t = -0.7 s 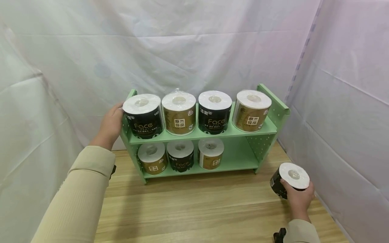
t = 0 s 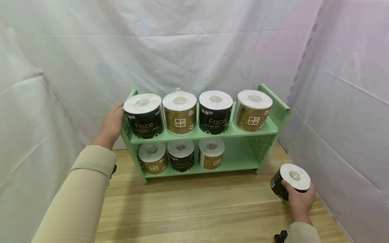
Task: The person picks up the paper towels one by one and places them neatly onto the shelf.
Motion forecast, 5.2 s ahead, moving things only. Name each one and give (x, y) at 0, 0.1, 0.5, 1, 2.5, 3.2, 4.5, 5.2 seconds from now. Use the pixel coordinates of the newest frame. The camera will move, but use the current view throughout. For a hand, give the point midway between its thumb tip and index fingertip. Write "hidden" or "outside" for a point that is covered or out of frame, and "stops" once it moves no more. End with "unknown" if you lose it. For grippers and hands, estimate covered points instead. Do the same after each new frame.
black-wrapped paper roll: (291, 182) (291, 182) (290, 182) (288, 180) (278, 178) (271, 176) (258, 166) (251, 161)
right hand: (300, 181) (300, 181) (299, 181) (296, 179) (286, 178) (280, 176) (266, 165) (257, 159)

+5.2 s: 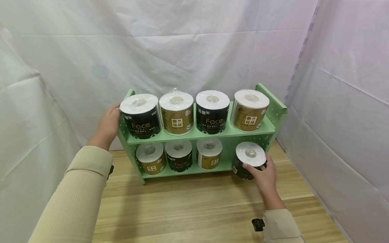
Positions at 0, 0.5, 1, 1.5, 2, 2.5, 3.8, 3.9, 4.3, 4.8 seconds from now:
black-wrapped paper roll: (249, 161) (245, 158) (243, 155) (241, 154) (240, 153) (240, 152) (240, 151) (240, 151) (240, 151) hidden
right hand: (254, 159) (251, 157) (248, 154) (245, 152) (244, 151) (244, 149) stops

